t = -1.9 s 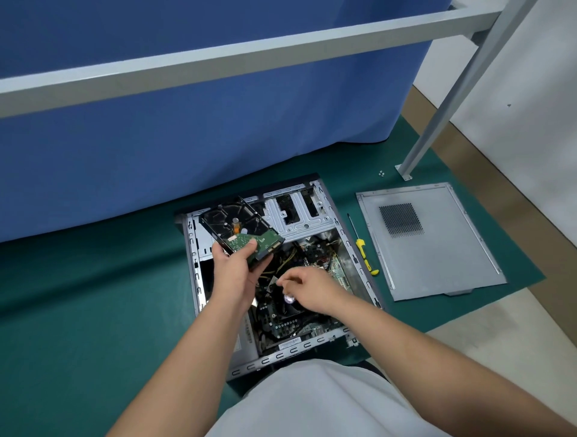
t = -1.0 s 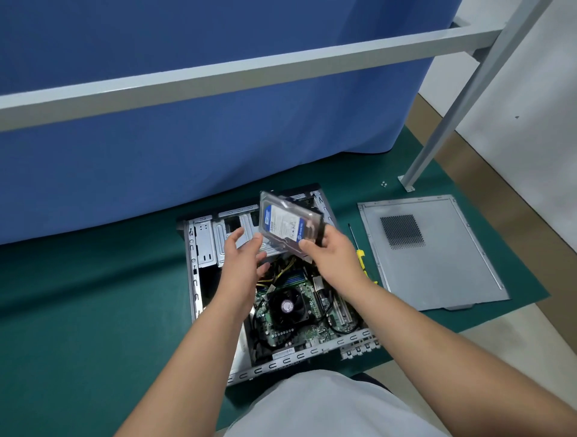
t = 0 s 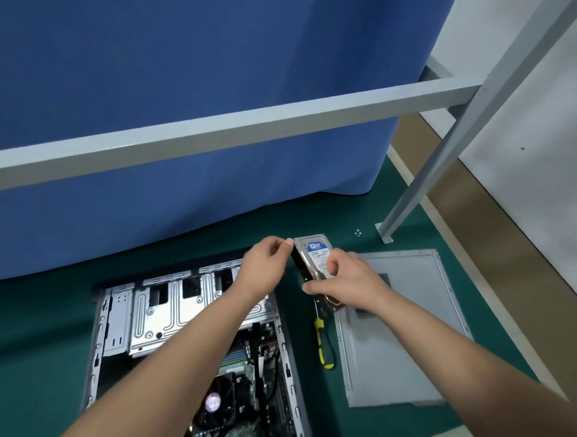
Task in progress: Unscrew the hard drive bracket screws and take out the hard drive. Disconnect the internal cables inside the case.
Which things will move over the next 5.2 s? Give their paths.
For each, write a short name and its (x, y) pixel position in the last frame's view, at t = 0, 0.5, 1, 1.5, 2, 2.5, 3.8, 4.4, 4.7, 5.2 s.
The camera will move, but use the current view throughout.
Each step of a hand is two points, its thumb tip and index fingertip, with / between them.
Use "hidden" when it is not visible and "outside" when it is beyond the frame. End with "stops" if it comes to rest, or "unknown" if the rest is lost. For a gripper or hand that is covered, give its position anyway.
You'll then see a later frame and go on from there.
hard drive with blue and white label: (318, 268) (335, 222) (331, 206) stops
black SATA data cable with white tag: (261, 367) (261, 367) (261, 367) (261, 367) (261, 367) (279, 338) (262, 304) (259, 309) (261, 307) (260, 299)
left hand: (288, 240)/(289, 251) (273, 242)/(268, 247) (270, 243)/(268, 250) (271, 245)/(268, 252) (244, 294)/(249, 280) (254, 397)/(258, 371) (207, 337)/(212, 312) (205, 337)/(208, 304) (211, 338)/(212, 305) (225, 382)/(230, 375)
right hand: (304, 288)/(331, 274) (320, 227)/(337, 211) (314, 218)/(337, 203) (319, 248)/(324, 245) (264, 345)/(268, 345) (253, 377)/(261, 376) (243, 315)/(246, 305) (233, 298)/(230, 268) stops

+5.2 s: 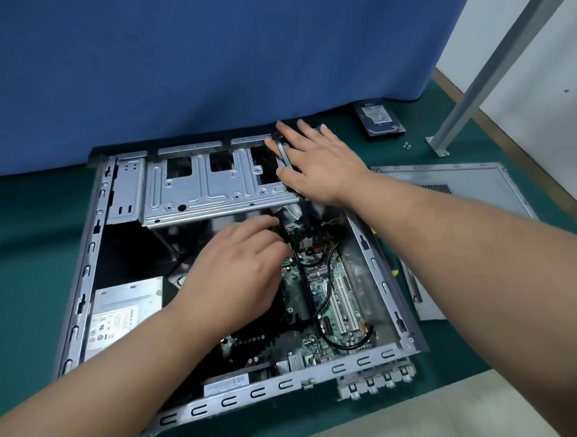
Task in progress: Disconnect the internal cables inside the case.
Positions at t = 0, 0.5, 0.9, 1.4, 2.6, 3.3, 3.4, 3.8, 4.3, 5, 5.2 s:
black SATA data cable with white tag: (300, 203) (302, 207) (301, 208) (301, 208) (311, 219) (239, 158) (237, 164) (244, 181) (259, 202) (262, 220) (250, 217)
left hand: (275, 261)/(281, 258) (308, 249)/(304, 243) (312, 245)/(307, 233) (311, 247)/(302, 234) (320, 249)/(317, 240) (265, 192)/(268, 186) (267, 193)/(273, 194) (278, 214)/(284, 231) (247, 169)/(252, 164) (226, 170)/(241, 181) (234, 175)/(240, 181)
right hand: (281, 166)/(268, 136) (282, 167)/(268, 138) (282, 167)/(267, 140) (282, 166)/(268, 141) (282, 156)/(275, 139) (298, 160)/(278, 184) (289, 190)/(277, 199) (282, 218)/(281, 205) (291, 241)/(291, 219) (300, 244)/(281, 237) (290, 245)/(268, 237)

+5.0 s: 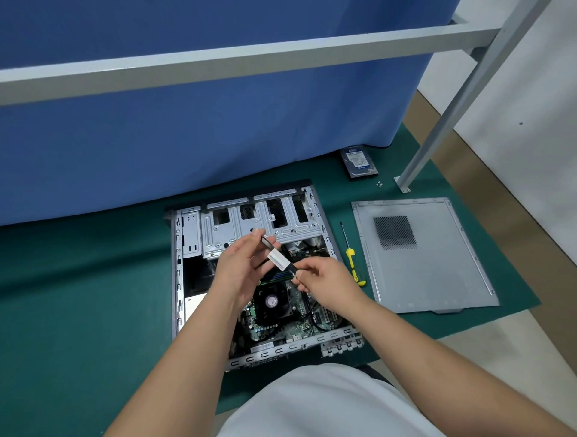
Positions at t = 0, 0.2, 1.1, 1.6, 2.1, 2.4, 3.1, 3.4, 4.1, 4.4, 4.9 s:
black SATA data cable with white tag: (278, 257) (271, 256) (355, 190) (334, 165) (324, 171) stops
black SATA power cable: hidden hidden hidden hidden hidden hidden hidden hidden (269, 269) (242, 233) (125, 196)
left hand: (259, 232)/(265, 234) (262, 232)/(265, 234) (282, 188)/(280, 183) (279, 194)/(275, 185) (280, 192)/(275, 186) (281, 200)/(277, 183) (244, 275)/(246, 245) (241, 275)/(246, 245) (265, 284)/(271, 284) (231, 251)/(241, 244) (140, 210)/(146, 200)
right hand: (299, 272)/(289, 269) (294, 274)/(283, 270) (367, 206)/(367, 207) (345, 177)/(347, 172) (336, 194)/(335, 193) (332, 223)/(325, 211) (327, 307)/(317, 302) (329, 309)/(321, 310) (278, 255)/(272, 253) (283, 243)/(271, 211) (307, 256)/(305, 226)

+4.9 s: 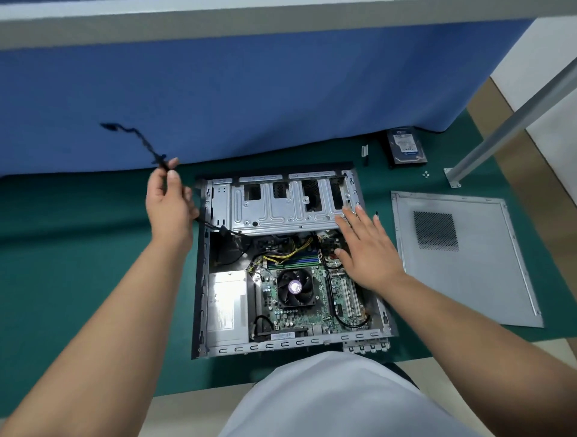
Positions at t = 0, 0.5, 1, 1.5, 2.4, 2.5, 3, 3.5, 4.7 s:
black SATA power cable: (158, 160) (187, 211) stops
left hand: (172, 179)/(179, 168) (194, 217)/(171, 221) (238, 241)/(235, 220) (237, 245)/(237, 221) (307, 299)/(313, 282) (296, 308)/(304, 285) (277, 321)/(274, 316) (268, 263)/(277, 246) (250, 262)/(262, 234)
right hand: (339, 247)/(341, 215) (349, 243)/(342, 216) (337, 232)/(342, 216) (320, 223)/(312, 204) (320, 225)/(313, 206) (319, 226)/(312, 206) (320, 225)/(313, 207) (319, 226)/(318, 207) (336, 314)/(331, 318)

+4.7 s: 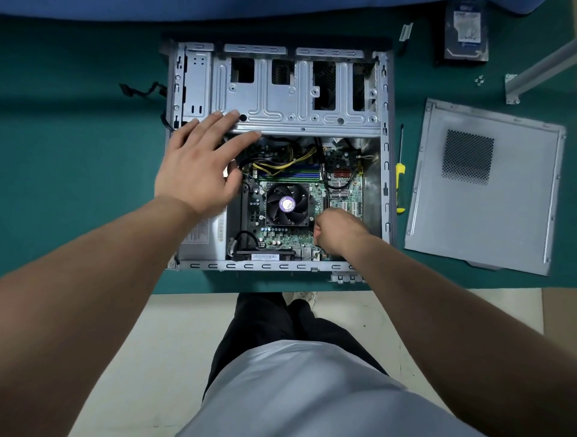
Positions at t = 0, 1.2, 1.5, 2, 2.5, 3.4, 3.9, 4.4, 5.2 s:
thin fan cable with white connector: (317, 236) (324, 233) (322, 227) (310, 239) (291, 239) (267, 254) (265, 251) (267, 250) (288, 249)
left hand: (233, 163)/(252, 128) (232, 161)/(253, 126) (233, 161)/(252, 127) (232, 161)/(252, 126) (232, 161)/(252, 126) (232, 160)/(253, 126) (233, 161)/(253, 126) (230, 162)/(252, 126) (211, 142)/(228, 115)
right hand: (330, 235)/(324, 239) (329, 230)/(326, 230) (329, 233)/(321, 232) (315, 244)/(310, 242) (299, 245)/(288, 244) (270, 257)/(266, 256) (270, 248)/(261, 249) (265, 252)/(262, 248) (244, 185)/(239, 169)

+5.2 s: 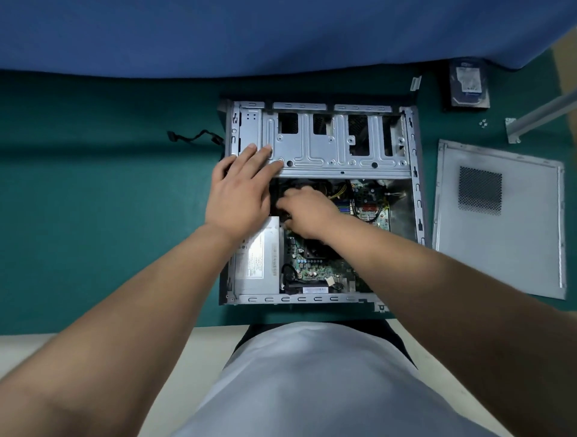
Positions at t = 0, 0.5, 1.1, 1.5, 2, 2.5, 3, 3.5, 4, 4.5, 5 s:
right hand: (285, 223)/(278, 207) (296, 213)/(289, 211) (291, 216)/(290, 212) (291, 216)/(291, 211) (293, 217)/(294, 212) (294, 218)/(294, 213) (294, 218)/(293, 218) (294, 219)/(293, 223) (293, 219)/(293, 223) (292, 221)/(288, 220) (317, 232)/(295, 213)

